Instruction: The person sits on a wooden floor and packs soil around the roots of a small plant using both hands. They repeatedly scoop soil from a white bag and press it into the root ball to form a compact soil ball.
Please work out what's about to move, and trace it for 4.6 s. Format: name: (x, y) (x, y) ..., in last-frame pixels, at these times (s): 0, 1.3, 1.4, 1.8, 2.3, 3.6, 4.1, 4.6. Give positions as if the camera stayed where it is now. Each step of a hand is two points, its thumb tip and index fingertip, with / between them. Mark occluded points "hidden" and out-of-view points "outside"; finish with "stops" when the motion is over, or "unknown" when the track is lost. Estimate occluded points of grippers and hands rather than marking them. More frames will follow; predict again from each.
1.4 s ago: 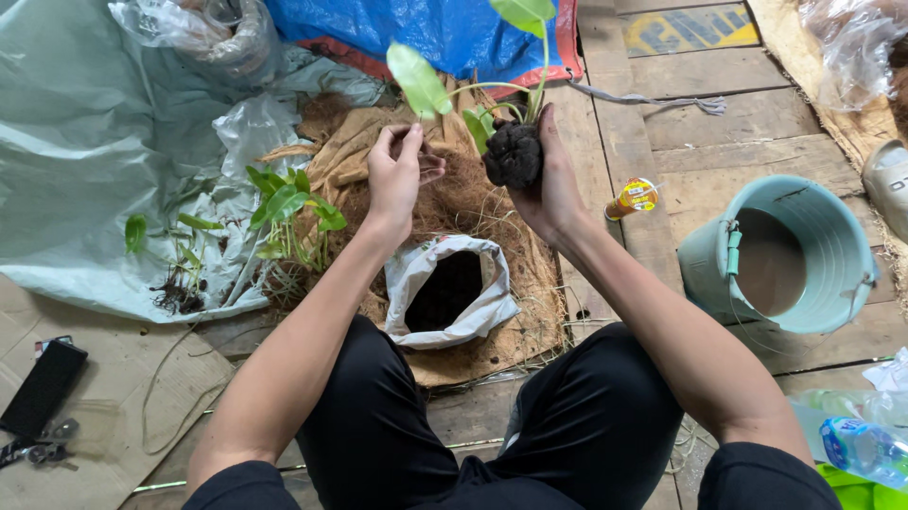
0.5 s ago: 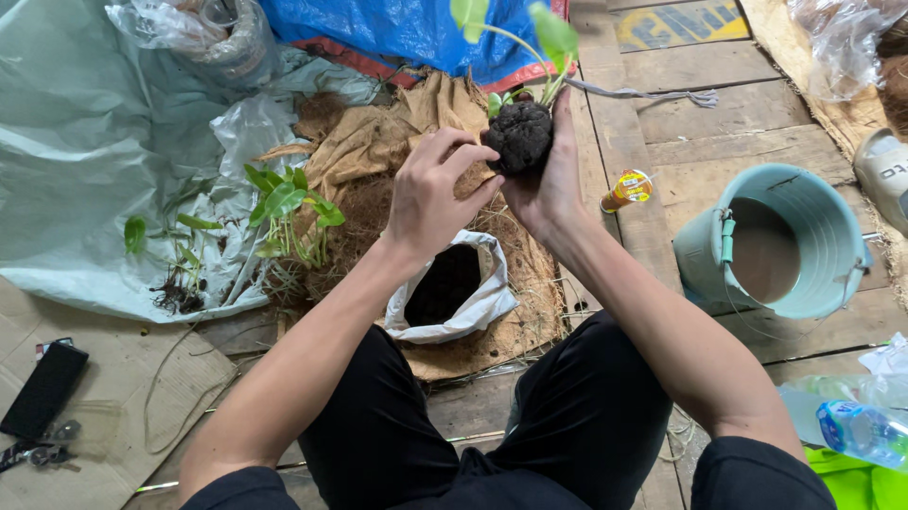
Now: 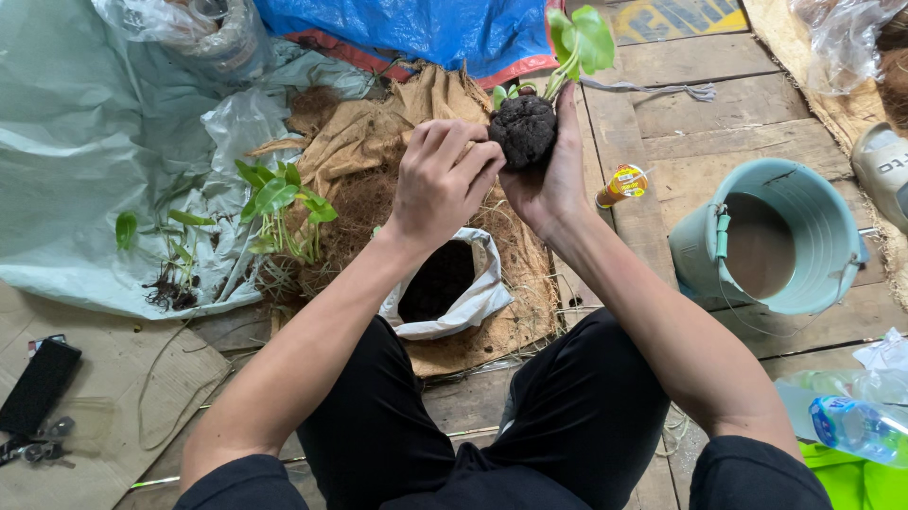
small green plant with dark soil ball: (524, 130) (520, 131) (521, 132) (524, 130) (508, 138) (513, 141) (505, 144) (492, 145)
left hand: (501, 162)/(494, 154) (493, 177)/(491, 173) (491, 175)/(487, 172) (453, 148)/(449, 145) (508, 175)/(509, 164) (512, 164)/(500, 162) (396, 100)/(393, 115) (455, 122)/(455, 104)
right hand: (576, 85)/(523, 97) (566, 85)/(521, 97) (567, 84)/(522, 96) (571, 86)/(530, 96) (553, 94)/(493, 106) (542, 95)/(499, 110) (543, 97)/(505, 108) (527, 100)/(491, 115)

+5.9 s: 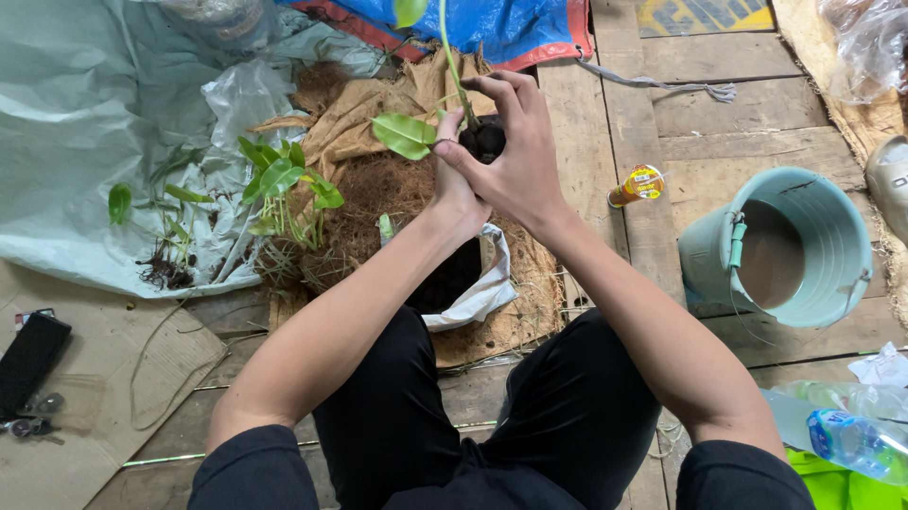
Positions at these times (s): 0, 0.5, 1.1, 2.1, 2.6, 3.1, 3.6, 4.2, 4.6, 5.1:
small green plant with dark soil ball: (484, 139) (493, 140) (478, 154) (489, 154) (487, 151) (470, 138) (468, 132) stops
left hand: (454, 109)/(494, 121) (465, 119)/(511, 134) (448, 117)/(494, 130) (497, 147)/(506, 132) (490, 140)/(500, 127) (479, 126)/(478, 113) (482, 119)/(471, 107) (476, 115)/(469, 106) (478, 115)/(461, 96) (482, 118)/(464, 98)
right hand: (438, 148)/(475, 85) (446, 144)/(489, 91) (491, 143)/(497, 123) (506, 134)/(506, 135) (525, 114)/(519, 123) (539, 123)/(538, 98) (496, 145)/(506, 130) (539, 124)/(540, 104) (496, 156)/(506, 126) (499, 143)/(505, 127)

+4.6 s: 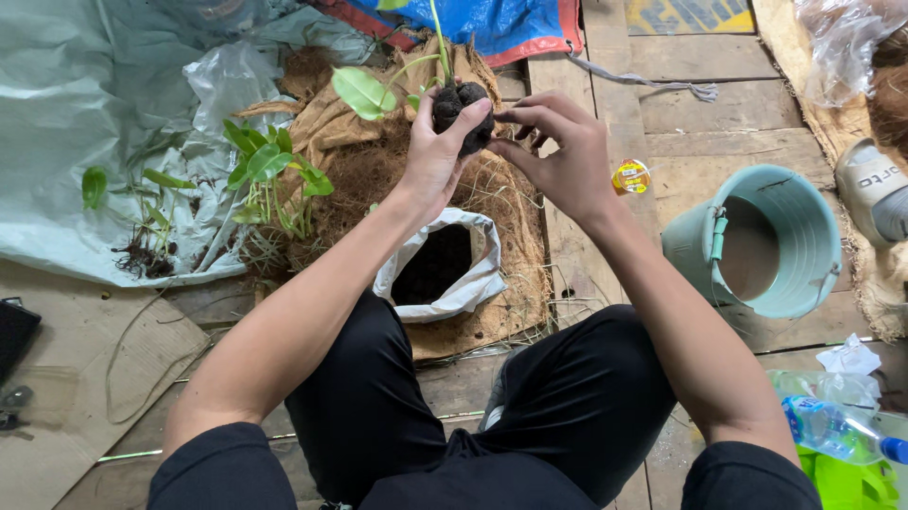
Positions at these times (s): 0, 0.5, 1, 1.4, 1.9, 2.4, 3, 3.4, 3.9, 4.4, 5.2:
small green plant with dark soil ball: (463, 116) (465, 118) (465, 116) (465, 118) (461, 116) (462, 117) (471, 125) (464, 122) (471, 127) (478, 137) (502, 149)
left hand: (479, 106)/(461, 87) (483, 109)/(464, 89) (486, 109)/(467, 86) (482, 107)/(466, 91) (473, 101)/(464, 84) (471, 94)/(467, 91) (446, 84)/(485, 95) (437, 85)/(472, 90) (442, 85)/(484, 90) (431, 84)/(488, 89) (447, 115)/(456, 105)
right hand: (496, 147)/(507, 117) (499, 134)/(505, 119) (494, 141)/(505, 124) (526, 114)/(530, 106) (531, 128)/(534, 117) (543, 118)/(543, 103) (522, 131)/(529, 117) (537, 138)/(548, 121) (545, 120)/(550, 109) (528, 79)/(498, 64) (542, 93)/(484, 105)

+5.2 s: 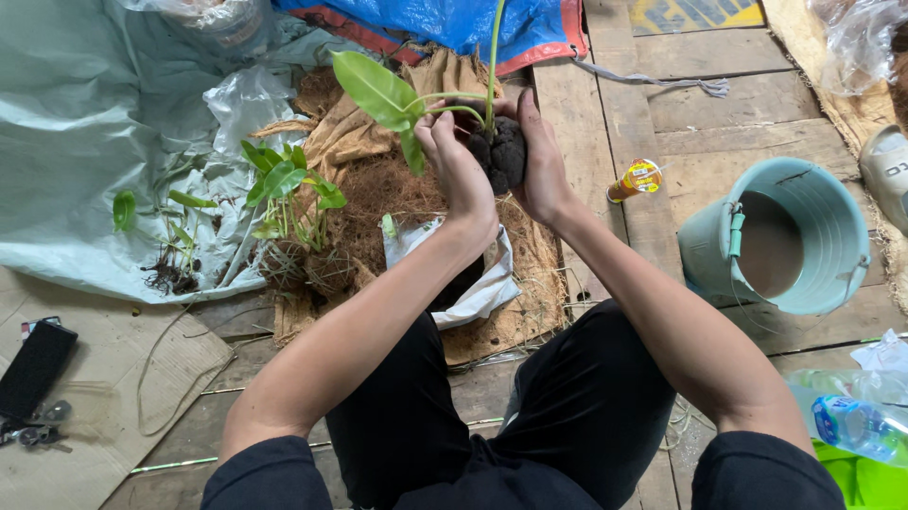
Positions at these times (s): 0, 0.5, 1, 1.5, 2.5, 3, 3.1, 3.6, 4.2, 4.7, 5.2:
small green plant with dark soil ball: (497, 150) (488, 167) (483, 176) (487, 179) (514, 154) (510, 156) (509, 155) (513, 151) (487, 150) (479, 169) (464, 189)
left hand: (441, 119)/(450, 109) (431, 121)/(461, 102) (419, 111)/(464, 107) (417, 117)/(465, 115) (479, 102)/(505, 84) (468, 112)/(483, 88) (470, 115)/(488, 96) (471, 126)/(492, 105) (436, 110)/(469, 93) (425, 151)/(469, 125) (400, 177)/(431, 139)
right hand: (532, 92)/(476, 107) (504, 128)/(475, 142) (503, 130)/(467, 145) (499, 132)/(466, 155) (540, 115)/(510, 130) (527, 117)/(504, 131) (521, 123)/(504, 140) (529, 114)/(510, 121) (500, 120)/(487, 111) (470, 154)/(469, 132) (455, 175)/(450, 158)

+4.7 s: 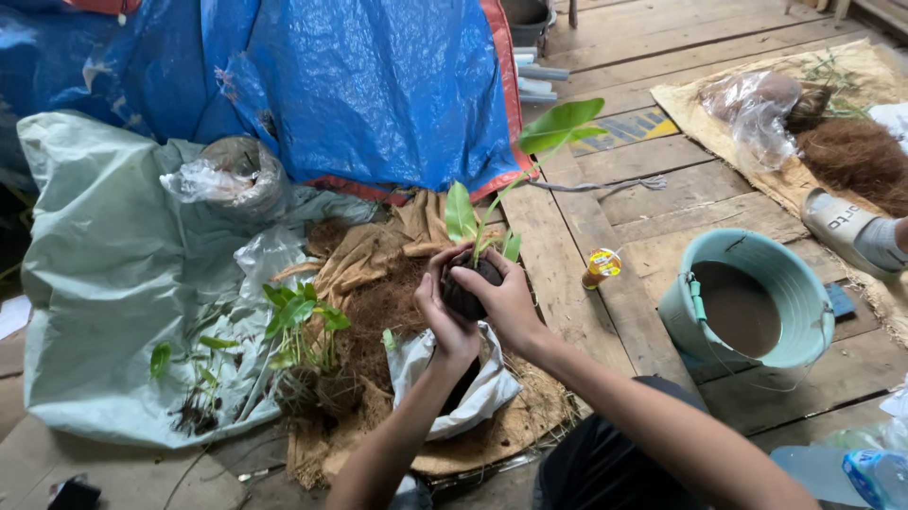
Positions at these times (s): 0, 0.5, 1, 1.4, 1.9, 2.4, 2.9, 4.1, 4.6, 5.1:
small green plant with dark soil ball: (468, 283) (459, 301) (497, 291) (489, 293) (503, 294) (495, 310) (493, 307) (512, 310) (515, 311) (521, 302)
left hand: (424, 278)/(455, 253) (408, 301)/(427, 268) (451, 297)/(469, 257) (447, 283)/(461, 255) (456, 302)/(467, 260) (454, 319)/(475, 280) (450, 317)/(472, 282) (488, 320)/(503, 281) (516, 327)/(510, 268) (482, 264)/(513, 244)
right hand: (457, 274)/(455, 258) (449, 291)/(445, 280) (502, 271)/(491, 262) (485, 280)/(475, 268) (513, 264)/(502, 259) (499, 280)/(495, 276) (502, 274)/(496, 272) (527, 275)/(513, 275) (517, 286)/(509, 278) (503, 287)/(506, 285)

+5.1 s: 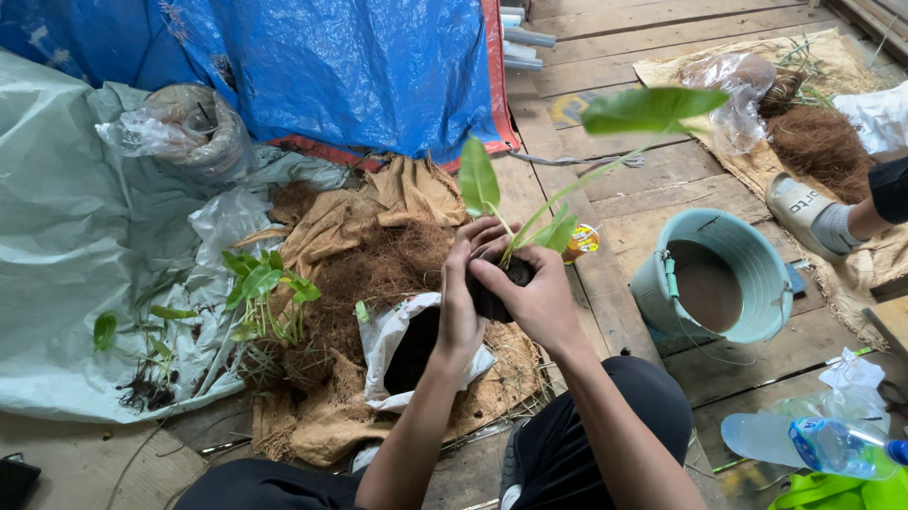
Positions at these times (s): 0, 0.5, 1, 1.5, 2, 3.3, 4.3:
small green plant with dark soil ball: (498, 285) (487, 282) (487, 287) (451, 259) (451, 257) (371, 267) (371, 264)
left hand: (459, 241)/(493, 220) (443, 246)/(493, 226) (451, 256)/(488, 248) (415, 256)/(436, 229) (447, 238)/(450, 226) (378, 252)/(376, 235) (378, 249)/(374, 232)
right hand: (480, 268)/(483, 265) (451, 281)/(461, 261) (466, 274)/(481, 241) (455, 294)/(468, 231) (457, 280)/(471, 238) (409, 346)/(417, 320) (400, 344)/(404, 325)

